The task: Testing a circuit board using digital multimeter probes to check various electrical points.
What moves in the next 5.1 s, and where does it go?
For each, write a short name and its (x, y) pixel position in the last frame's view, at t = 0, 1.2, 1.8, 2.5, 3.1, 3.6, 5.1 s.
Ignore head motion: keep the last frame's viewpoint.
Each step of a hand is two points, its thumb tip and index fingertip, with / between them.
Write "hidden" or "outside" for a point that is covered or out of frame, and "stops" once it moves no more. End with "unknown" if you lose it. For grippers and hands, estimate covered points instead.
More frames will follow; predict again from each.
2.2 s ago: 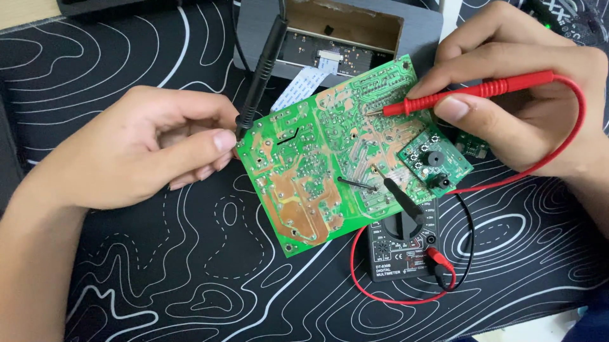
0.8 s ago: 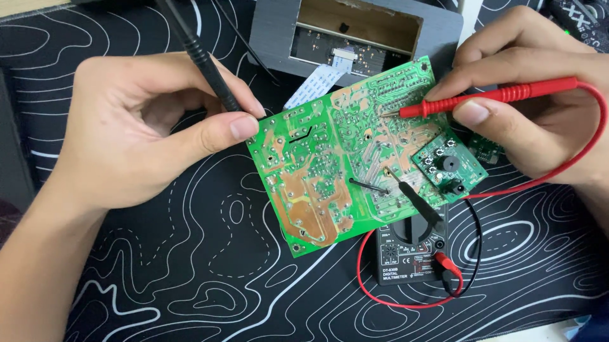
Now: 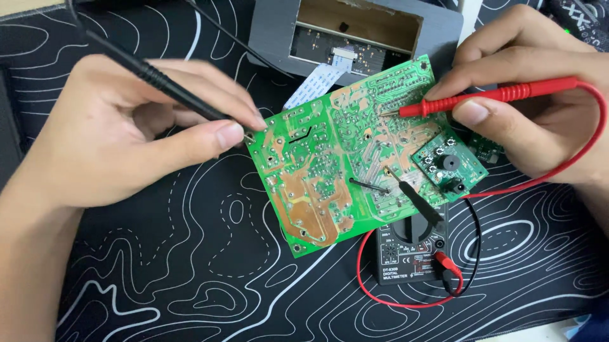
red multimeter probe: (488, 97) (499, 81) (508, 76) (512, 82) (487, 92) (477, 96) (509, 76)
black multimeter probe: (167, 85) (179, 69) (177, 66) (182, 68) (183, 62) stops
left hand: (238, 134)/(247, 132) (237, 123)/(252, 128) (241, 115)/(250, 123) (240, 108)/(239, 159) (247, 110)/(218, 162) (248, 109)/(220, 163) (245, 103)/(215, 170)
right hand: (456, 101)/(433, 87) (467, 82)/(447, 77) (471, 72)/(455, 75) (480, 82)/(456, 86) (453, 99)/(434, 94) (446, 102)/(427, 99) (482, 78)/(453, 85)

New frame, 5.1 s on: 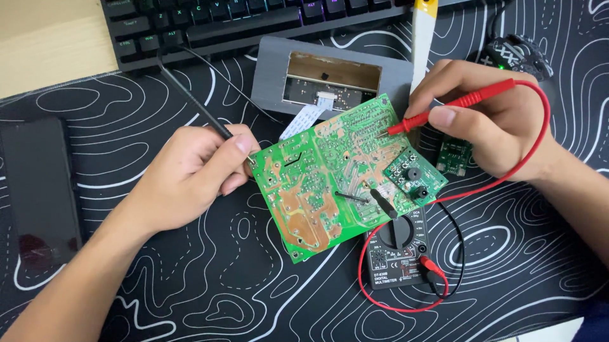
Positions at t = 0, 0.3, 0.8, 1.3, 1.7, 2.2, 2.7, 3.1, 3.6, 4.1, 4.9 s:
red multimeter probe: (452, 106) (457, 102) (449, 110) (468, 107) (464, 118) (456, 134) (450, 134) (440, 139) (433, 137) stops
right hand: (431, 109)/(413, 115) (436, 105)/(415, 108) (425, 113)/(411, 115) (444, 106)/(427, 111) (438, 119)/(426, 126) (427, 139)/(416, 143) (423, 140)/(413, 145) (412, 148)/(402, 145) (408, 146)/(397, 146) (406, 142)/(395, 145) (409, 141)/(396, 144)

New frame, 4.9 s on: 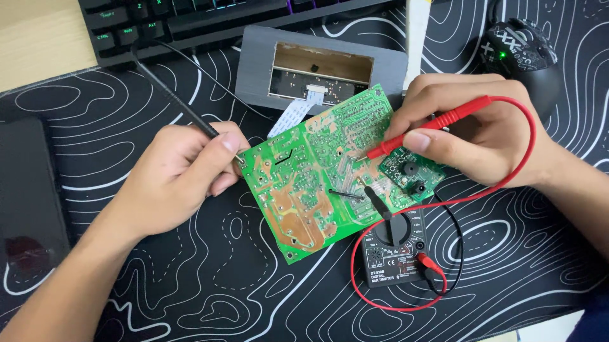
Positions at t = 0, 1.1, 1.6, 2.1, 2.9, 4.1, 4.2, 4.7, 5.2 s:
red multimeter probe: (428, 127) (432, 126) (431, 113) (430, 131) (419, 131) (401, 131) (407, 129) (411, 130) (419, 123)
black multimeter probe: (185, 107) (186, 108) (187, 107) (187, 108) (187, 108) (192, 124) (189, 113) stops
left hand: (235, 136)/(217, 195) (236, 134)/(218, 196) (237, 134)/(219, 195) (236, 134)/(217, 195) (236, 134)/(216, 192) (234, 140)/(208, 192) (238, 137)/(210, 192) (240, 141)/(228, 179) (239, 137)/(210, 191)
right hand: (405, 134)/(391, 137) (408, 133)/(392, 136) (407, 120)/(392, 127) (409, 137)/(390, 137) (395, 140)/(378, 141) (379, 137)/(368, 140) (385, 136)/(374, 138) (388, 133)/(379, 134) (395, 128)/(384, 126)

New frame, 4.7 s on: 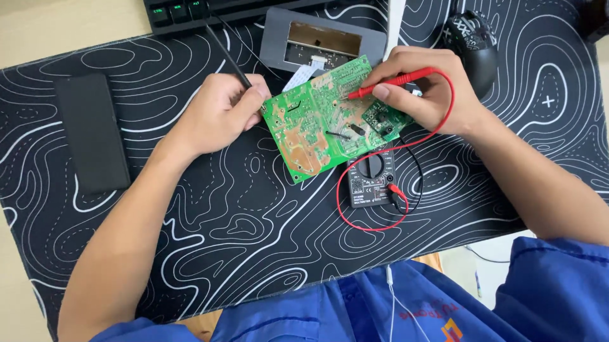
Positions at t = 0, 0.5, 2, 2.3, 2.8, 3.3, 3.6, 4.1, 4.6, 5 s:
red multimeter probe: (390, 83) (396, 78) (400, 74) (399, 71) (406, 64) (400, 67) (397, 73) (392, 50) (396, 61) (401, 79)
left hand: (264, 90)/(253, 119) (263, 86)/(241, 127) (264, 77)/(251, 121) (263, 76)/(246, 121) (264, 76)/(250, 118) (264, 75)/(254, 115) (264, 75)/(255, 114) (263, 77)/(253, 117) (262, 78)/(252, 115) (263, 76)/(257, 114)
right hand: (373, 85)/(367, 87) (378, 81)/(371, 82) (384, 74)/(378, 77) (384, 72)/(375, 72) (390, 65)/(381, 65) (388, 69)/(378, 70) (383, 74)/(375, 71) (376, 49)/(366, 48) (381, 63)/(371, 60) (387, 81)/(379, 77)

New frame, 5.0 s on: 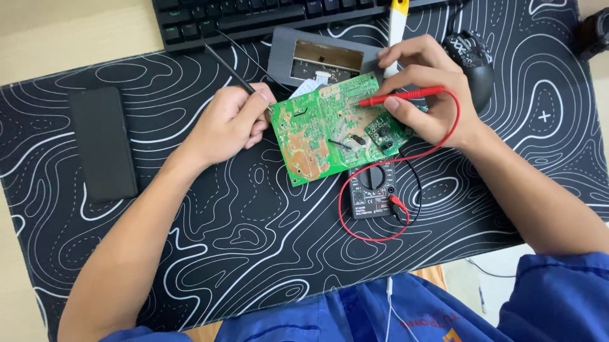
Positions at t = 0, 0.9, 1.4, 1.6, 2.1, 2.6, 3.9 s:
red multimeter probe: (402, 96) (408, 100) (397, 108) (396, 108) (410, 110) stops
right hand: (388, 98)/(380, 94) (393, 101)/(386, 103) (382, 111)/(372, 104) (383, 111)/(366, 103) (394, 111)/(378, 113) (386, 114)/(370, 116) (391, 117)/(374, 118)

